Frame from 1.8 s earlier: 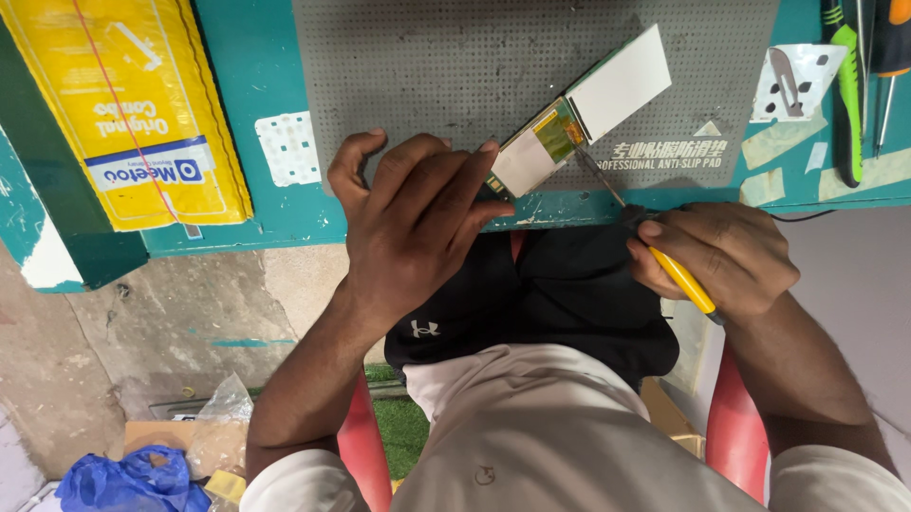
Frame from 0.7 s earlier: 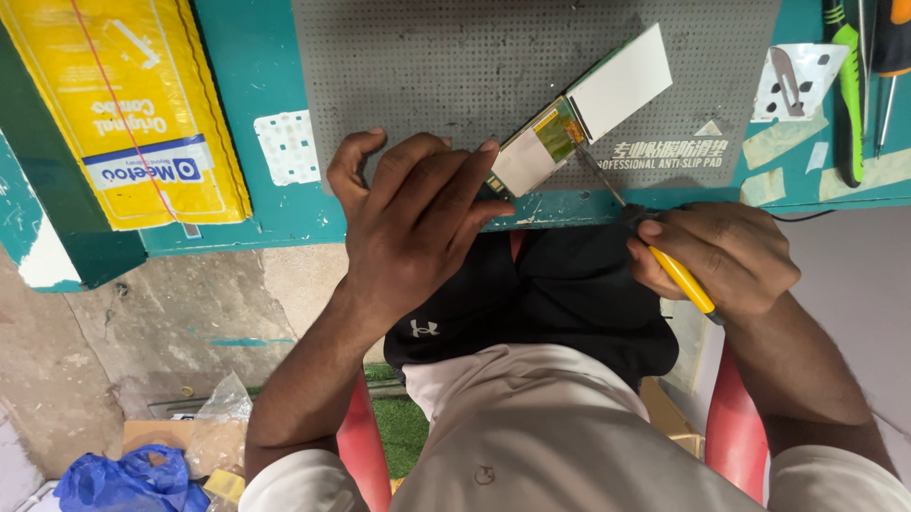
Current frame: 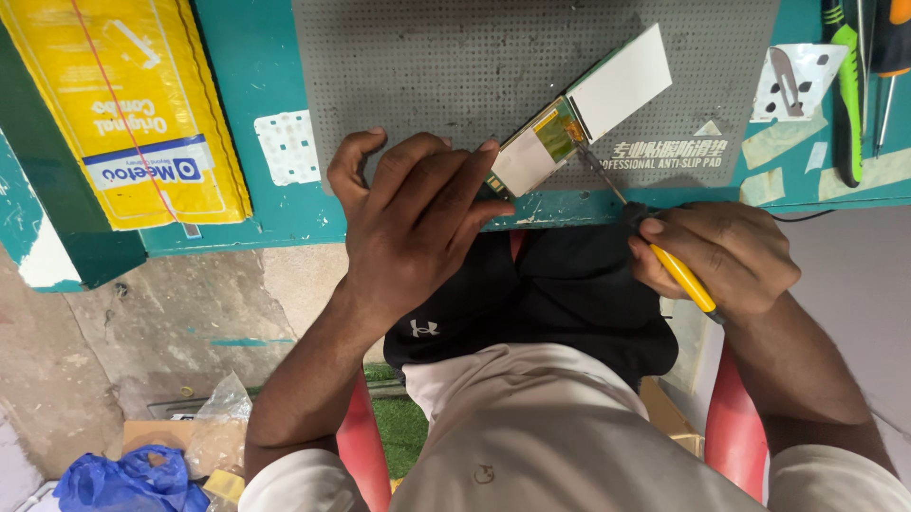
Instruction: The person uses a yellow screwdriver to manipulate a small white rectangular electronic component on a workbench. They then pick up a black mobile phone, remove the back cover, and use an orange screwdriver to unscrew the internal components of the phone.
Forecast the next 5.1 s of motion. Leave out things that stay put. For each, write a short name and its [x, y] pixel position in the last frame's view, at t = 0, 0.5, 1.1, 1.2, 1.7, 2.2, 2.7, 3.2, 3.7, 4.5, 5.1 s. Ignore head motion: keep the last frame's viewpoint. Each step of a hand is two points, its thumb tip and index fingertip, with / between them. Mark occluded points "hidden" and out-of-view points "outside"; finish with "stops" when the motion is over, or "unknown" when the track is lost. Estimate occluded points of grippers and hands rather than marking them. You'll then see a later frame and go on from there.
phone circuit board with white display: [571, 117] [570, 116] [572, 116] [573, 117] [572, 118] [572, 119] [572, 118] [572, 117] [572, 117] [570, 112] [575, 80]
right hand: [634, 225]/[652, 226] [632, 229]/[652, 227] [635, 230]/[653, 227] [635, 229]/[654, 227] [633, 231]/[652, 227] [634, 230]/[653, 227] [635, 230]/[654, 227] [636, 230]/[655, 227] [634, 229]/[653, 226] [636, 226]/[654, 223] [652, 227]/[677, 226]

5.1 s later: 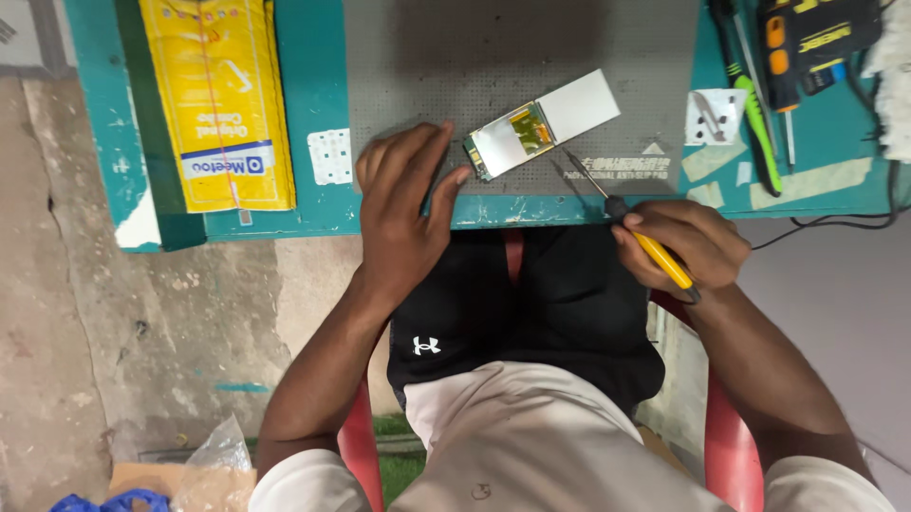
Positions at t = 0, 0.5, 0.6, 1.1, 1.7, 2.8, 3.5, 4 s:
yellow-handled soldering iron: [636, 235] [573, 253] [562, 245] [544, 223] [548, 210] [548, 233] [549, 231] [531, 237]
small metal scalpel blade: [707, 114] [707, 114] [707, 114] [707, 114] hidden [717, 87] [657, 155] [612, 165]
left hand: [466, 175]/[446, 138] [570, 290]/[572, 238] [566, 287]/[568, 240] [548, 252]/[557, 226] [548, 240]/[562, 213] [546, 259]/[557, 240] [543, 256]/[553, 244] [542, 253]/[550, 248]
right hand: [618, 222]/[636, 218] [581, 262]/[569, 248] [571, 266]/[557, 250] [596, 221]/[597, 200] [624, 126]/[658, 64] [734, 107]/[745, 101] [682, 159]/[689, 149] [639, 182]/[639, 166]

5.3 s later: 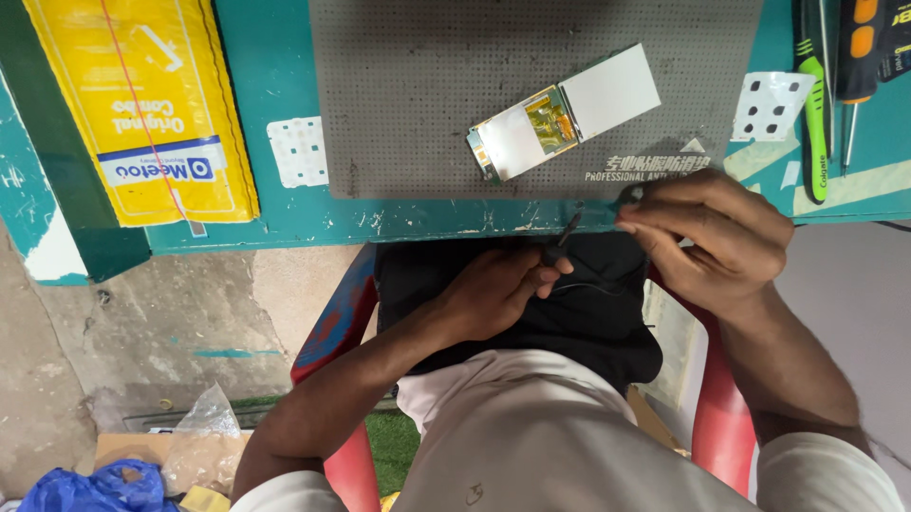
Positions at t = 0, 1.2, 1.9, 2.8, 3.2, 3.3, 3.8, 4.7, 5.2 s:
small metal scalpel blade: [623, 210] hidden hidden hidden hidden hidden hidden [863, 107] [863, 107]
left hand: [547, 270]/[557, 271] [560, 276]/[535, 275] [564, 281]/[540, 272] [569, 291]/[532, 288] [565, 281]/[544, 281] [561, 274]/[550, 275] [549, 264]/[551, 266] [540, 265]/[552, 267] [549, 267]/[554, 271]
right hand: [620, 210]/[635, 199] [629, 203]/[642, 196] [633, 204]/[643, 199] [635, 206]/[646, 204] [637, 207]/[647, 204] [637, 205]/[645, 202] [652, 189]/[663, 183] outside outside

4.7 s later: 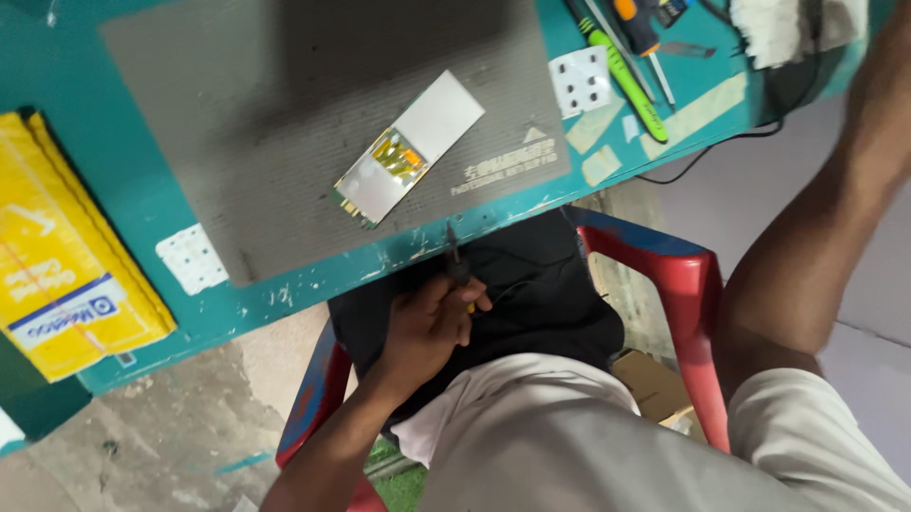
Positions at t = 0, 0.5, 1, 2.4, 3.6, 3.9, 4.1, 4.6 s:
yellow-handled soldering iron: [461, 282] [464, 285] [469, 284] [480, 291] outside outside [904, 118] [890, 125]
left hand: [466, 294]/[479, 291] [473, 293]/[481, 294] [476, 297]/[482, 300] [471, 302]/[487, 299] [521, 326]/[538, 301] [665, 256]/[699, 220] [781, 137]/[851, 69] [790, 32]/outside
right hand: [881, 14]/[863, 22] [870, 11]/[867, 10] [880, 20]/[879, 8] [779, 69]/[809, 79] [886, 219]/[908, 192] [904, 181]/outside [891, 173]/[907, 156] [879, 162]/[892, 159]

